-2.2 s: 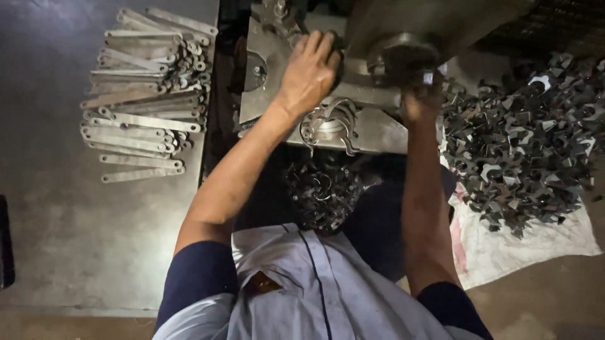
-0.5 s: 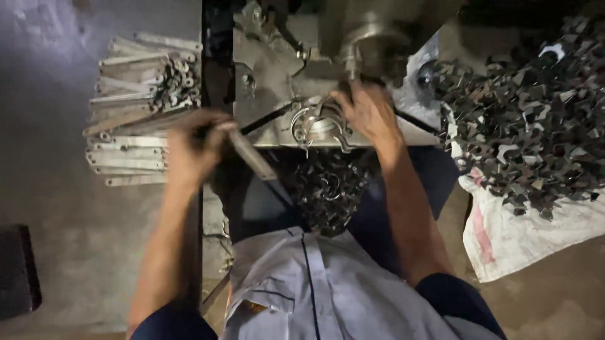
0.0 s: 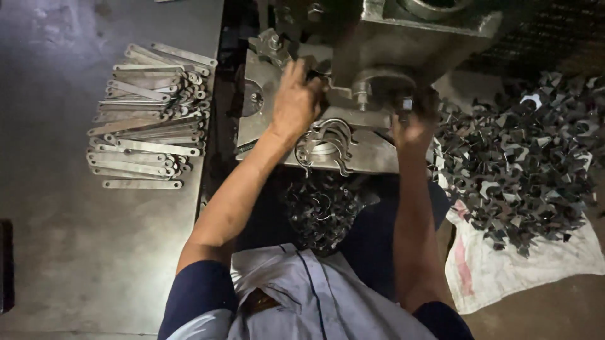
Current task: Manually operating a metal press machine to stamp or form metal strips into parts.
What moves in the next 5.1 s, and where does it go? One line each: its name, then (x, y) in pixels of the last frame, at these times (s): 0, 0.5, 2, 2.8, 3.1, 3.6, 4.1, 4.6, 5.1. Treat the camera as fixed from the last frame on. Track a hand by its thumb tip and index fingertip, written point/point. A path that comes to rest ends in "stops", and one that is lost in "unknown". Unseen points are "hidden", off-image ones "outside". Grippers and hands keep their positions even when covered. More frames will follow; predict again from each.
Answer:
steel strip with end holes: hidden hidden (215, 155) (337, 78) (333, 81) (333, 81) hidden hidden hidden
steel strip with end holes: hidden hidden (136, 211) (136, 211) (136, 211) (136, 211) (148, 204) (143, 209) (284, 159)
left hand: (316, 89)/(317, 72) (248, 149)/(252, 122) (195, 145)/(196, 131) (315, 94)/(315, 81) (303, 112)/(312, 90) (139, 221)/(120, 190) (124, 213)/(109, 206) (112, 234)/(106, 229) (260, 139)/(262, 129)
right hand: (397, 106)/(392, 99) (413, 135)/(409, 130) (350, 116)/(363, 111) (395, 95)/(403, 92) (392, 100)/(407, 90) (405, 156)/(404, 154) (401, 155)/(401, 152) (394, 157)/(397, 153) (339, 113)/(352, 87)

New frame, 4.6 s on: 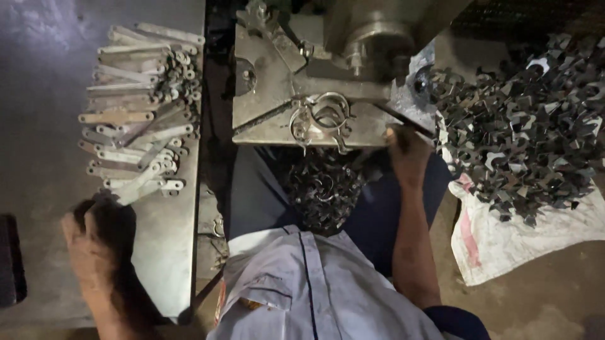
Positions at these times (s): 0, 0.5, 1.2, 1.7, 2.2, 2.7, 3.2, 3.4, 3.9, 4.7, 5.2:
steel strip with end holes: (135, 194) (269, 136) (333, 59) hidden hidden hidden hidden hidden hidden hidden hidden
steel strip with end holes: hidden hidden hidden hidden (131, 182) (309, 100) (345, 59) hidden hidden hidden hidden
steel strip with end holes: hidden hidden hidden hidden hidden (128, 184) (128, 184) (128, 184) (136, 197) (333, 81) (337, 60)
left hand: (106, 218)/(100, 213) (243, 116)/(245, 106) (311, 70)/(308, 60) (147, 209)/(138, 186) (92, 193)/(89, 187) (286, 79)/(284, 73) (316, 66)/(321, 50) (304, 74)/(308, 54) (122, 220)/(99, 205) (308, 66)/(308, 57) (317, 70)/(312, 62)
right hand: (390, 131)/(393, 127) (328, 86)/(342, 57) (393, 78)/(399, 68) (398, 132)/(398, 129) (386, 131)/(388, 126) (341, 88)/(347, 66) (439, 65)/(419, 51) (427, 68)/(416, 58) (387, 139)/(390, 135) (368, 99)/(364, 102) (413, 66)/(411, 52)

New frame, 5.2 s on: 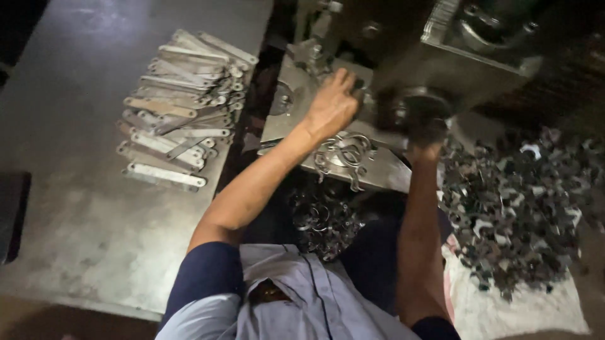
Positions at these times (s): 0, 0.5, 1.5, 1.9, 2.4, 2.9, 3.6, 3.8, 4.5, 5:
tan metal strip: (161, 107) (161, 107) (161, 107) (161, 107) (161, 107) (161, 107) (161, 107) (166, 112) (331, 129) (376, 93)
steel strip with end holes: hidden hidden hidden (202, 128) (376, 94) (374, 95) hidden hidden hidden hidden
left hand: (353, 102)/(349, 95) (177, 167)/(174, 145) (178, 135)/(169, 130) (187, 121)/(190, 113) (352, 87)/(355, 83) (353, 103)/(356, 92) (142, 120)/(133, 97) (131, 112)/(126, 94) (308, 98)/(315, 92) (357, 90)/(358, 80)
right hand: (435, 120)/(434, 109) (409, 172)/(411, 169) (395, 172)/(400, 167) (384, 140)/(390, 126) (411, 130)/(401, 134) (421, 126)/(432, 119) (420, 173)/(418, 171) (411, 167)/(413, 166) (374, 124)/(385, 111) (446, 121)/(435, 108)

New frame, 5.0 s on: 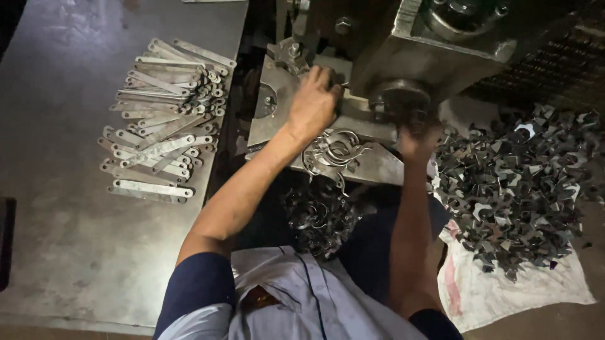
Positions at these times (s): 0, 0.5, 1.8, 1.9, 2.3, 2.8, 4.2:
tan metal strip: (355, 98) hidden (344, 168) stops
steel strip with end holes: hidden hidden (348, 108) (360, 103) (359, 98) hidden hidden
steel strip with end holes: (153, 188) (153, 188) (153, 188) (153, 188) (153, 188) hidden (354, 118)
left hand: (335, 98)/(336, 88) (247, 161)/(245, 139) (333, 96)/(332, 92) (338, 96)/(340, 91) (341, 104)/(339, 96) (179, 180)/(182, 159) (326, 96)/(328, 91)
right hand: (429, 119)/(418, 106) (415, 160)/(417, 159) (387, 139)/(376, 136) (398, 135)/(388, 130) (421, 115)/(416, 109) (415, 174)/(411, 171) (377, 129)/(369, 131)

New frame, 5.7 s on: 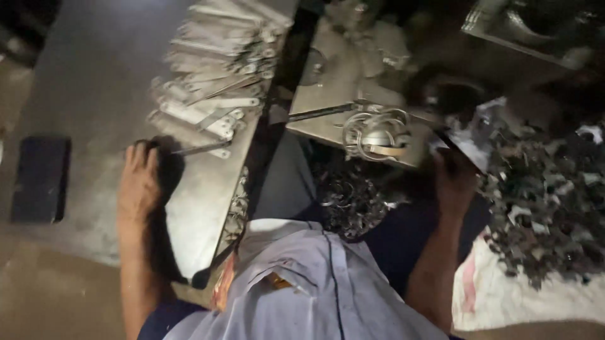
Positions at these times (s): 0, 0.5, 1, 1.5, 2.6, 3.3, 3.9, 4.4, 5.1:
steel strip with end holes: (194, 149) (366, 124) (423, 51) hidden hidden hidden hidden hidden hidden
steel strip with end holes: hidden hidden hidden hidden (203, 68) (427, 56) (416, 60) stops
steel strip with end holes: hidden hidden hidden hidden hidden (205, 87) (205, 87) (219, 98) (327, 127)
left hand: (175, 161)/(163, 145) (349, 90)/(350, 82) (398, 60)/(407, 51) (340, 99)/(352, 75) (158, 71)/(169, 68) (402, 45)/(407, 44) (349, 86)/(370, 63) (192, 110)/(185, 112) (326, 105)/(330, 100)
right hand: (441, 156)/(444, 150) (418, 102)/(438, 79) (470, 85)/(481, 78) (475, 120)/(492, 105) (429, 137)/(432, 130) (462, 98)/(452, 99) (494, 125)/(496, 111) (459, 152)/(459, 149) (429, 115)/(431, 105)

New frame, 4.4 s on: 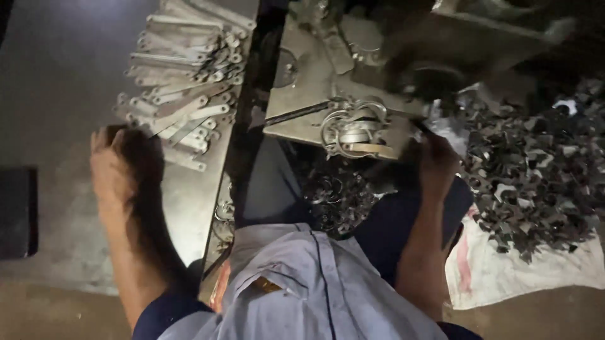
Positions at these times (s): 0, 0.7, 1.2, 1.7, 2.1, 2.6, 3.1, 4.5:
steel strip with end holes: (175, 117) (285, 134) (288, 135) (295, 139) (295, 140) (293, 137) (293, 134) (364, 122)
curved metal clamp: hidden hidden (384, 95) (377, 118) (378, 122) hidden hidden hidden
bunch of curved metal clamps: (355, 129) (355, 129) (355, 129) (355, 129) (355, 129) (343, 119) (330, 177) hidden
left hand: (147, 134)/(141, 137) (280, 113)/(283, 107) (280, 111)/(280, 110) (291, 116)/(290, 115) (292, 118)/(291, 116) (292, 116)/(290, 114) (287, 109)/(285, 109) (340, 97)/(341, 91)
right hand: (428, 138)/(428, 135) (389, 107)/(390, 96) (382, 114)/(383, 112) (382, 123)/(380, 132) (381, 129)/(377, 135) (346, 110)/(362, 80) (329, 194)/(338, 166) (392, 143)/(379, 132)

